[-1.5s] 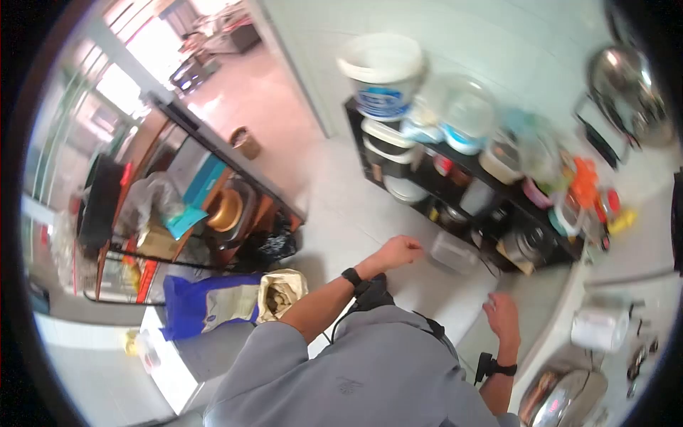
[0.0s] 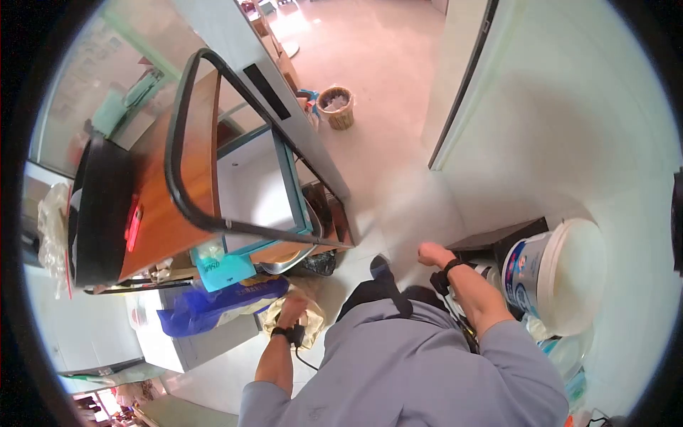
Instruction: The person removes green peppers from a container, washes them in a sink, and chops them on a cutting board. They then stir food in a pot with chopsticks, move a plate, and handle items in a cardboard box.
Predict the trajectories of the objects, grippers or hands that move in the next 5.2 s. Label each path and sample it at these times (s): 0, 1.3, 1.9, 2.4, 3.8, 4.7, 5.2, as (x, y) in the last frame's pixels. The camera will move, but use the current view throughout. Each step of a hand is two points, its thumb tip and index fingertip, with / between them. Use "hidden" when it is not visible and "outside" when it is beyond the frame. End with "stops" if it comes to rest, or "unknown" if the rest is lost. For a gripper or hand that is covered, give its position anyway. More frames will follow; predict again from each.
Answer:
left hand: (307, 304)/(307, 307) (362, 216)/(364, 222) (343, 135)/(348, 140) (334, 82)/(337, 85) (281, 43)/(283, 44) (268, 73)/(271, 76) (260, 67)/(262, 71)
right hand: (422, 258)/(422, 257) (392, 97)/(394, 102) (363, 54)/(365, 57) (348, 33)/(349, 36) (295, 24)/(298, 25) (291, 28)/(294, 29) (287, 31)/(289, 32)

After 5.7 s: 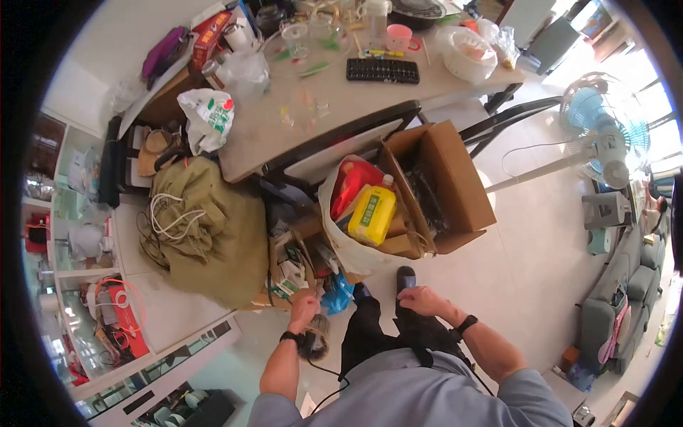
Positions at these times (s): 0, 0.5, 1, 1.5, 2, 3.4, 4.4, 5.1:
left hand: (316, 303)/(317, 305) (320, 322)/(323, 325) (390, 326)/(389, 329) (386, 338)/(386, 340) (402, 320)/(403, 322) (487, 210)/(479, 213) (488, 196)/(479, 198) (485, 187)/(476, 189)
right hand: (404, 301)/(402, 297) (420, 264)/(413, 256) (467, 239)/(461, 237) (492, 208)/(488, 206) (508, 83)/(506, 85) (503, 50)/(511, 61) (488, 53)/(489, 52) (473, 47)/(472, 46)

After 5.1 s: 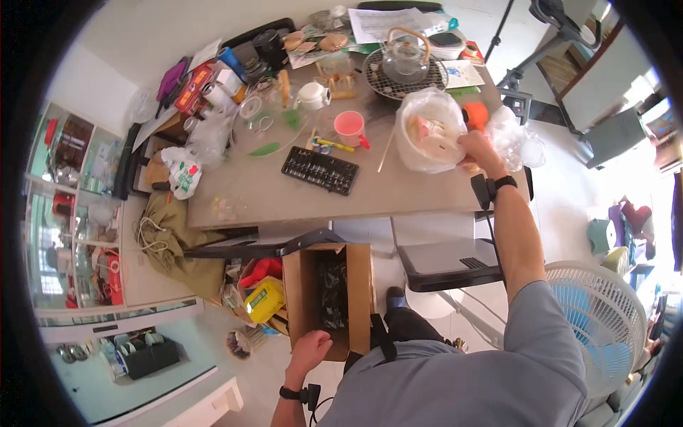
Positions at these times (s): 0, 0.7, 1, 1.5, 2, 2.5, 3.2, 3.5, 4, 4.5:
left hand: (330, 341)/(326, 336) (313, 325)/(309, 320) (313, 330)/(309, 325) (320, 328)/(316, 323) (323, 332)/(319, 325) (325, 327)/(321, 321) (326, 327)/(322, 320) (325, 331)/(323, 325) (300, 356)/(297, 351) (290, 396)/(288, 395)
right hand: (457, 151)/(456, 149) (371, 169)/(379, 175) (355, 184)/(362, 185) (338, 193)/(353, 161) (329, 202)/(337, 167) (378, 168)/(379, 164) (382, 176)/(383, 174) (388, 169)/(390, 167) (340, 284)/(343, 278) (375, 368)/(381, 365)

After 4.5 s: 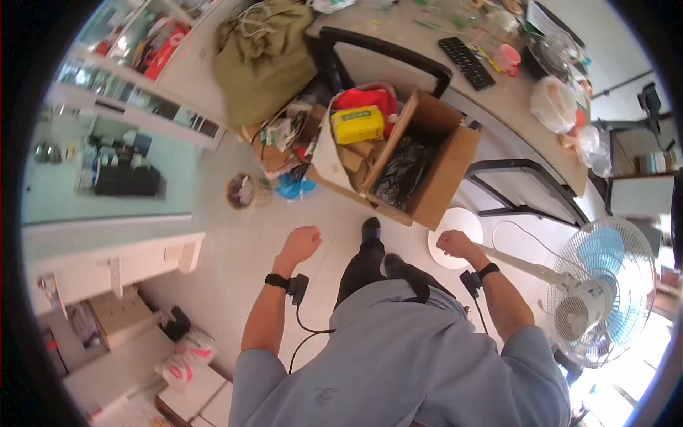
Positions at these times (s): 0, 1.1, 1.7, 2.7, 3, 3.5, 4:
left hand: (320, 240)/(316, 238) (241, 343)/(244, 343) (214, 356)/(217, 356) (159, 308)/(160, 310) (121, 285)/(124, 284) (128, 236)/(132, 237) (113, 186)/(116, 186)
right hand: (438, 244)/(440, 247) (295, 277)/(298, 279) (230, 260)/(233, 261) (171, 230)/(173, 230) (154, 225)/(156, 224) (142, 182)/(146, 182) (123, 162)/(127, 162)

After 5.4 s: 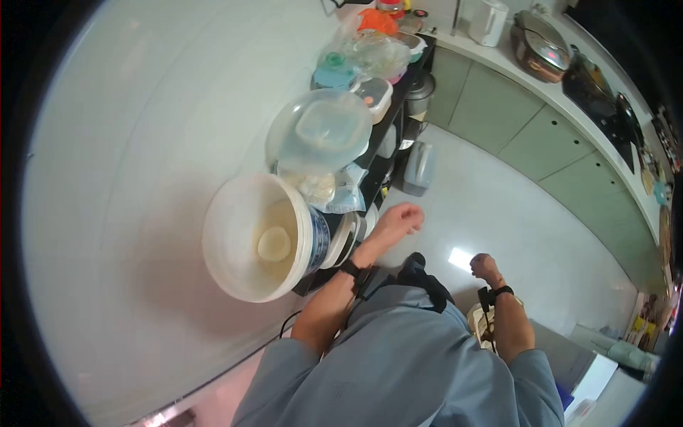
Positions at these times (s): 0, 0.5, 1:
left hand: (420, 217)/(421, 216) (392, 193)/(388, 189) (433, 181)/(435, 182)
right hand: (471, 262)/(470, 266) (480, 269)/(480, 273) (488, 271)/(489, 269)

